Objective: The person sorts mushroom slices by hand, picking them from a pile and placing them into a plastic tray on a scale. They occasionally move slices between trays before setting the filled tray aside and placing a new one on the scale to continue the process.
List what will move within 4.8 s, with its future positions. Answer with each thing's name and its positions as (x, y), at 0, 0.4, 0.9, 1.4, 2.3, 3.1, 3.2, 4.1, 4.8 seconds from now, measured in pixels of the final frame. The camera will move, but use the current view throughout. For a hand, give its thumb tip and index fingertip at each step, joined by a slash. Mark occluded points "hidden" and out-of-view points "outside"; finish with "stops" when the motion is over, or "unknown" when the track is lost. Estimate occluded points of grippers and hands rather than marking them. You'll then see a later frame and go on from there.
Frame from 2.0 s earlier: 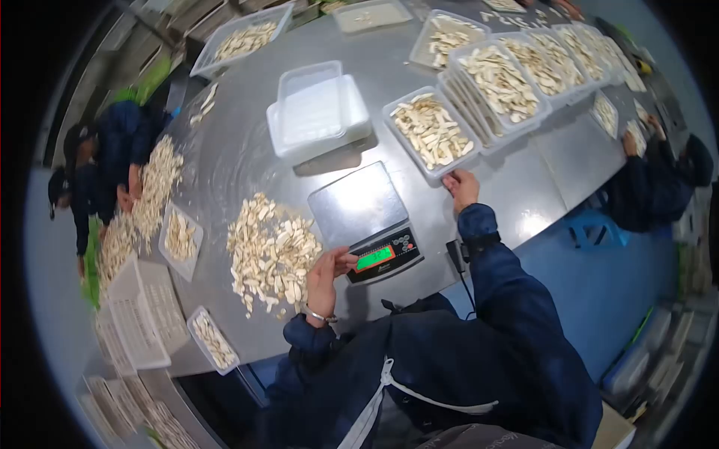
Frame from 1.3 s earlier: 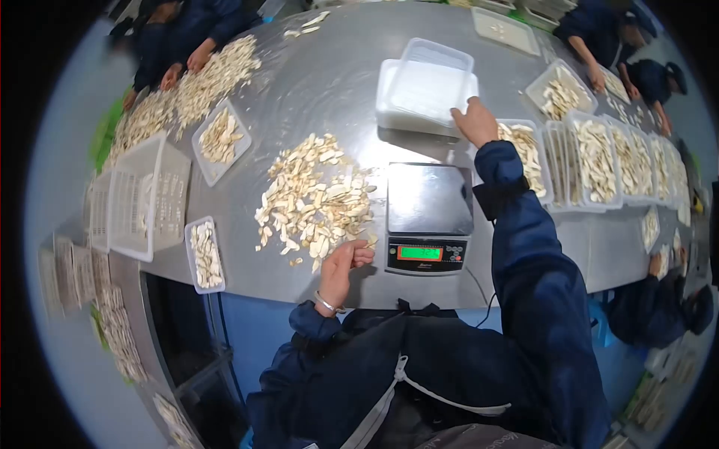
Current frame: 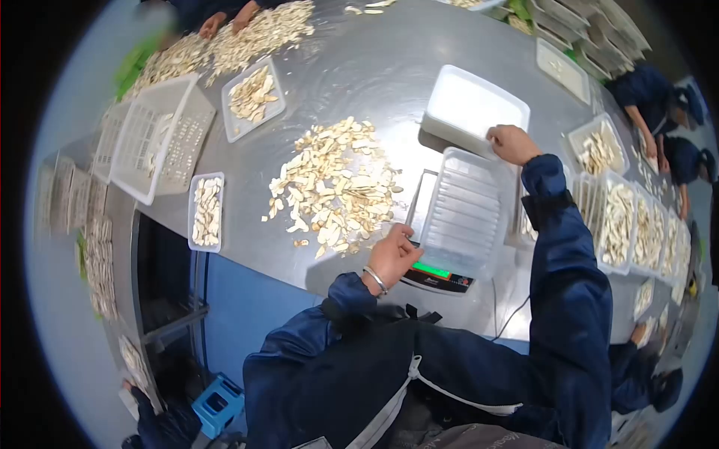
clear plastic tray: (464, 213) (463, 214) (461, 215) (451, 249) stops
clear plastic tray: (479, 109) (476, 108) (479, 105) (498, 154) (463, 212) stops
clear plastic tray: (207, 211) (207, 211) (207, 211) (207, 211) (211, 208) (259, 168) (293, 165) (474, 153) (505, 120)
left hand: (421, 250)/(410, 235) (420, 252)/(415, 239) (419, 252)/(414, 238) (388, 245)/(386, 232) (208, 241)/(218, 245) (235, 228)/(238, 226) (256, 226)/(258, 225) (411, 180)/(407, 167) (402, 205)/(400, 176)
right hand: (498, 143)/(493, 136) (492, 143)/(491, 136) (498, 126)/(496, 117) (523, 204)/(525, 200) (507, 281)/(518, 268) (471, 270)/(479, 260) (471, 269)/(479, 260) (532, 220)/(534, 213) (554, 173)/(558, 177)

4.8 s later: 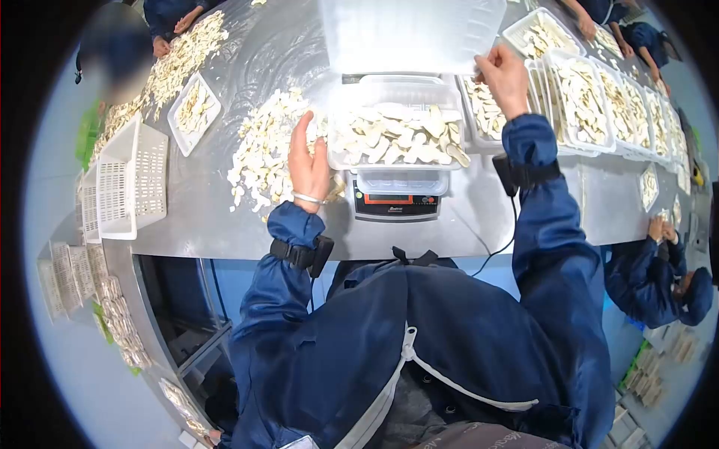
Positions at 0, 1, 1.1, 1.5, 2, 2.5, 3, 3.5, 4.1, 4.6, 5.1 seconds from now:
clear plastic tray: (402, 180) (414, 156) (434, 140) (463, 91) (394, 135) stops
clear plastic tray: (399, 132) (357, 130) (351, 134) (391, 146) (363, 147) stops
clear plastic tray: (410, 31) (394, 42) stops
handful of mushroom slices: hidden hidden hidden hidden hidden hidden (225, 152) (214, 163) (240, 155) (228, 166) (219, 175)
handful of mushroom slices: hidden hidden hidden hidden hidden hidden hidden hidden (258, 141) (260, 159) (261, 159)
left hand: (319, 138)/(309, 114) (295, 162)/(300, 153) (290, 166)/(294, 156) (334, 161)/(337, 153) (229, 165)/(229, 161) (244, 152)/(243, 149) (220, 149)/(228, 145) (211, 153)/(215, 160) (243, 155)/(242, 150) (233, 171)/(237, 167) (225, 182)/(229, 175)
right hand: (476, 58)/(484, 61) (443, 147)/(451, 140) (462, 142)/(469, 134) (522, 82)/(524, 72) (411, 77)/(404, 65) (280, 124)/(279, 113) (296, 111)/(297, 108) (261, 114)/(255, 108) (254, 148)/(257, 147) (260, 162)/(264, 158) (247, 164)/(254, 157)

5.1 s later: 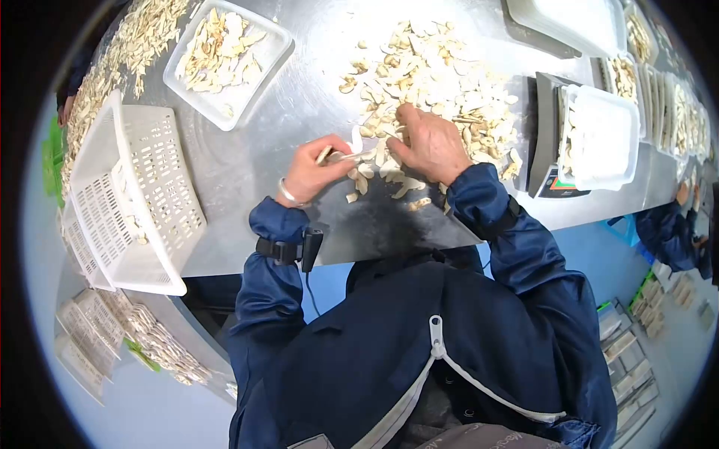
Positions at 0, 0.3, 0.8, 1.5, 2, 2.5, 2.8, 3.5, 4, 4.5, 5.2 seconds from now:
handful of mushroom slices: (330, 155) (329, 143) (362, 133) (324, 134) (367, 130) (348, 127) (585, 152) hidden hidden hidden hidden
handful of mushroom slices: (416, 126) (419, 126) (423, 127) (430, 123) (466, 139) (507, 161) (651, 170) hidden hidden hidden hidden
left hand: (350, 166)/(352, 153) (352, 140)/(358, 130) (368, 139)/(360, 127) (326, 133)/(330, 124) (366, 137)/(377, 119) (368, 127)/(367, 121) (613, 147)/(606, 114) (455, 195)/(471, 183) (420, 170)/(427, 160) (416, 169)/(431, 146) (434, 133)/(432, 120)
right hand: (397, 135)/(409, 124) (406, 137)/(409, 127) (414, 132)/(410, 132) (427, 129)/(416, 124) (418, 137)/(415, 127) (492, 168)/(489, 161) (641, 168)/(641, 156) (511, 198)/(520, 168) (503, 141)/(503, 131) (491, 151)/(489, 150) (485, 144)/(484, 146)

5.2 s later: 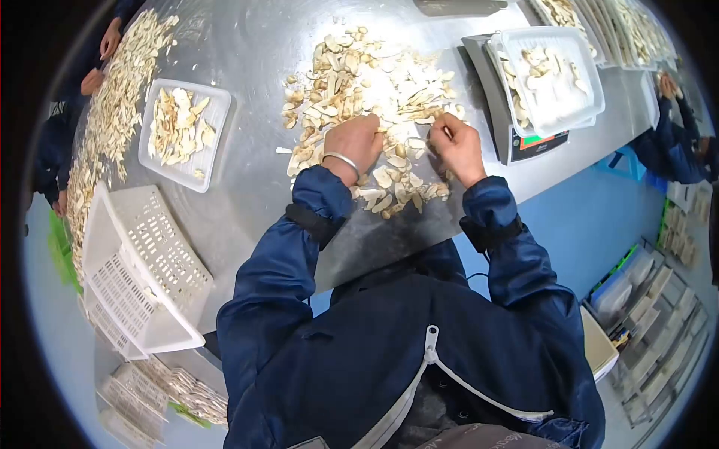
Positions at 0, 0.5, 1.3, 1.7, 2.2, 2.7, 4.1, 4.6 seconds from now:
handful of mushroom slices: hidden (369, 108) (363, 132) (400, 103) (461, 61) hidden hidden hidden
left hand: (381, 136)/(376, 125) (384, 109)/(371, 101) (366, 107)/(375, 98) (408, 124)/(404, 112) (474, 73)/(460, 64) (440, 110)/(441, 100) (390, 125)/(403, 139) (378, 128)/(387, 140)
right hand: (433, 129)/(434, 131) (423, 97)/(425, 95) (437, 134)/(439, 125) (444, 144)/(447, 137) (527, 146)/(529, 140) (495, 161)/(487, 139) (433, 119)/(434, 106) (441, 97)/(444, 89)

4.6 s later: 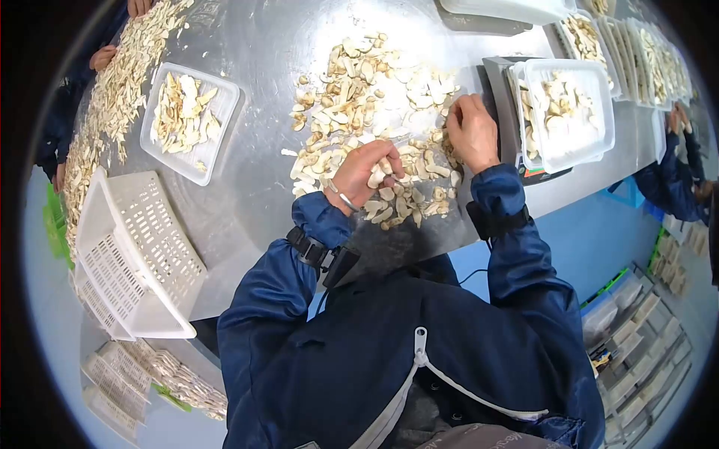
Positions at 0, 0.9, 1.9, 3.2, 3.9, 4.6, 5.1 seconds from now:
handful of mushroom slices: (380, 172) (388, 172) (372, 173) (360, 177) (365, 176) (340, 173) (333, 162)
left hand: (388, 143)/(395, 157) (395, 139)/(410, 148) (372, 143)/(388, 157) (361, 153)/(378, 169) (366, 151)/(382, 160) (327, 146)/(352, 155) (312, 139)/(342, 137)
right hand: (454, 116)/(458, 109) (445, 121)/(442, 105) (423, 98)/(438, 99) (405, 104)/(419, 97) (426, 109)/(422, 102) (409, 65)/(408, 58) (368, 76)/(382, 67)

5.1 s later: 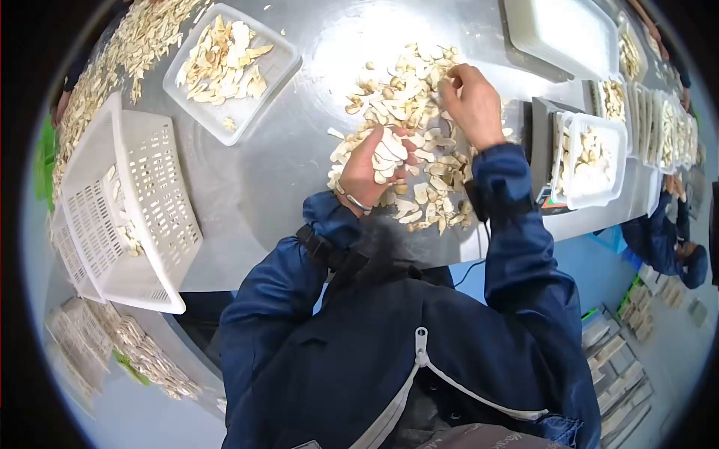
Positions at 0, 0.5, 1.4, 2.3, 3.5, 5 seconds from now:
handful of mushroom slices: (389, 155) (382, 163) (383, 156) (517, 129) hidden hidden
left hand: (374, 126)/(403, 133) (374, 138)/(395, 147) (347, 130)/(393, 130) (493, 77)/(540, 103) (431, 187)/(435, 176) (466, 165)/(468, 154)
right hand: (442, 83)/(455, 79) (438, 89)/(445, 85) (429, 118)/(423, 101) (500, 217)/(505, 219) (491, 199)/(491, 190) (504, 198)/(497, 191)

